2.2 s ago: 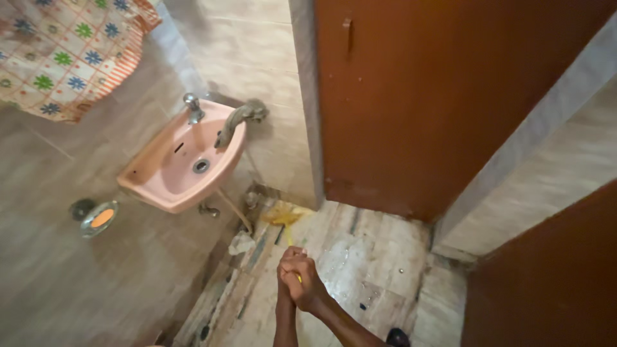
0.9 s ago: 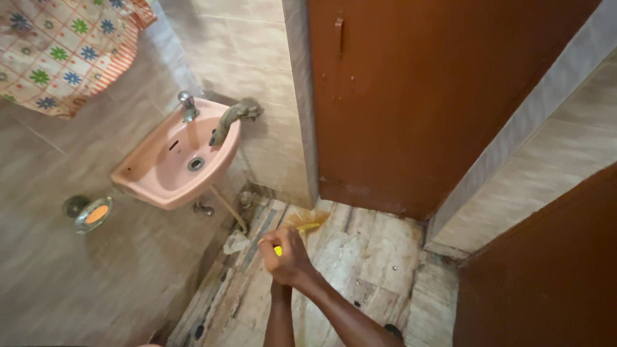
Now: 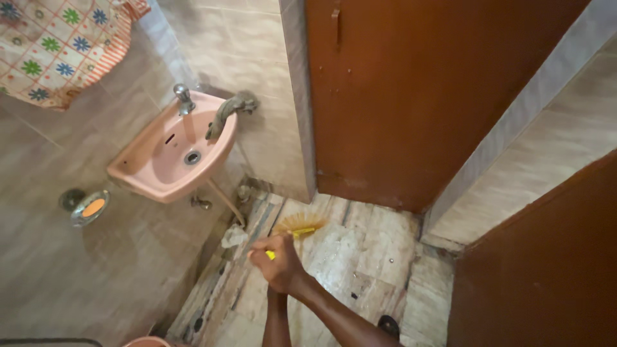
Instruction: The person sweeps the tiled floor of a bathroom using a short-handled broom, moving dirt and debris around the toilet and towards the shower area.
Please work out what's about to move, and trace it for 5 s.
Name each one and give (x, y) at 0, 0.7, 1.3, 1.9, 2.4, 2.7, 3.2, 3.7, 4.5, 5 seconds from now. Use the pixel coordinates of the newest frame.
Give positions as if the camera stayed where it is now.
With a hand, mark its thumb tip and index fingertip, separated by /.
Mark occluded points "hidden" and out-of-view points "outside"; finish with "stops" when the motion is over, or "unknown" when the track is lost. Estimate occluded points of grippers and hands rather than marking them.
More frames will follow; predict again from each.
yellow-handled broom: (293, 233) (298, 253) (293, 210) (196, 269) (145, 288) (132, 288) (67, 337) (67, 328) outside (98, 311)
left hand: (285, 250)/(284, 245) (294, 276)/(287, 263) (296, 214)/(289, 204) (206, 213)/(193, 200) (141, 238)/(103, 225) (143, 237)/(113, 217) (63, 259)/(49, 251) (58, 266)/(49, 262) (18, 271)/(37, 282) (45, 272)/(38, 276)
right hand: (251, 253)/(259, 259) (264, 292)/(270, 292) (275, 209)/(283, 218) (126, 199)/(150, 221) (36, 236)/(77, 256) (22, 238)/(41, 244) outside outside outside outside

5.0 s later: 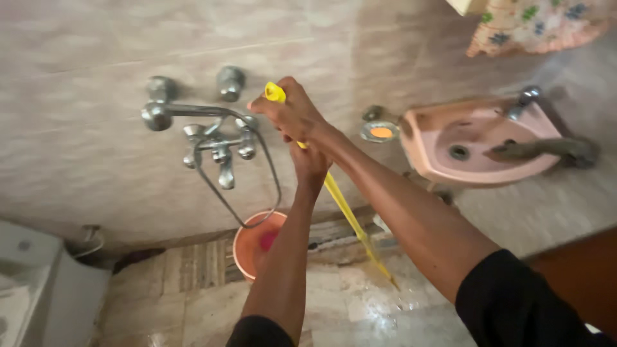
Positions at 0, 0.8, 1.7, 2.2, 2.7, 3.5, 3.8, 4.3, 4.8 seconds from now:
yellow-handled broom: (333, 188) (78, 227) outside outside outside outside outside outside outside
left hand: (321, 133)/(312, 131) (117, 230)/(103, 221) outside (35, 312)/(24, 310) outside outside outside outside outside
right hand: (252, 105)/(273, 102) outside/(43, 274) outside outside outside outside outside outside outside

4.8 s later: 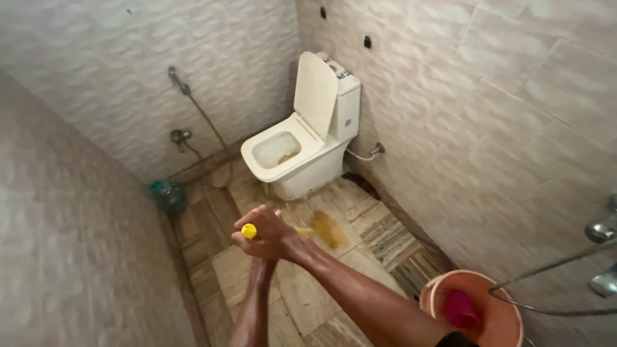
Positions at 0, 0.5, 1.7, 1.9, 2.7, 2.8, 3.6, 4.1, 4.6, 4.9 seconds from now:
yellow-handled broom: (302, 231) (257, 230) (273, 252) (291, 248) (311, 262) (304, 265) (322, 288) (344, 283) (283, 316) (313, 289)
left hand: (278, 216)/(274, 219) (293, 227)/(287, 222) (318, 252)/(306, 241) (319, 244)/(312, 239) (322, 280)/(320, 269) (313, 283)/(313, 275) (340, 315)/(353, 325) (354, 316)/(360, 319) (318, 332)/(324, 340) (328, 315)/(336, 324)
right hand: (233, 234)/(238, 229) (273, 226)/(281, 241) (300, 251)/(298, 258) (318, 252)/(318, 259) (323, 284)/(323, 292) (309, 288)/(317, 296) (339, 322)/(340, 331) (353, 331)/(346, 331) (322, 345)/outside (334, 338)/(328, 345)

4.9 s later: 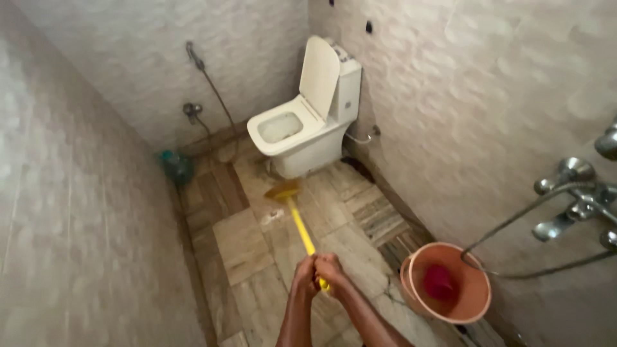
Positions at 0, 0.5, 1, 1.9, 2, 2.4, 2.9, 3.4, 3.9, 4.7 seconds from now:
yellow-handled broom: (303, 231) (311, 241) (300, 233) (282, 242) (294, 239) (341, 225) (285, 232) (331, 222) (300, 220) (317, 217)
left hand: (314, 253)/(320, 261) (320, 259)/(324, 262) (316, 252)/(318, 257) (307, 258)/(312, 263) (313, 257)/(317, 262) (335, 251)/(342, 256) (307, 241)/(312, 248) (334, 240)/(336, 246) (295, 234)/(297, 239) (320, 233)/(320, 239)
right hand: (317, 273)/(312, 278) (316, 268)/(313, 273) (315, 259)/(310, 263) (310, 265)/(305, 268) (315, 263)/(310, 268) (332, 254)/(329, 259) (309, 251)/(307, 255) (329, 245)/(326, 251) (296, 239)/(294, 245) (315, 236)/(311, 240)

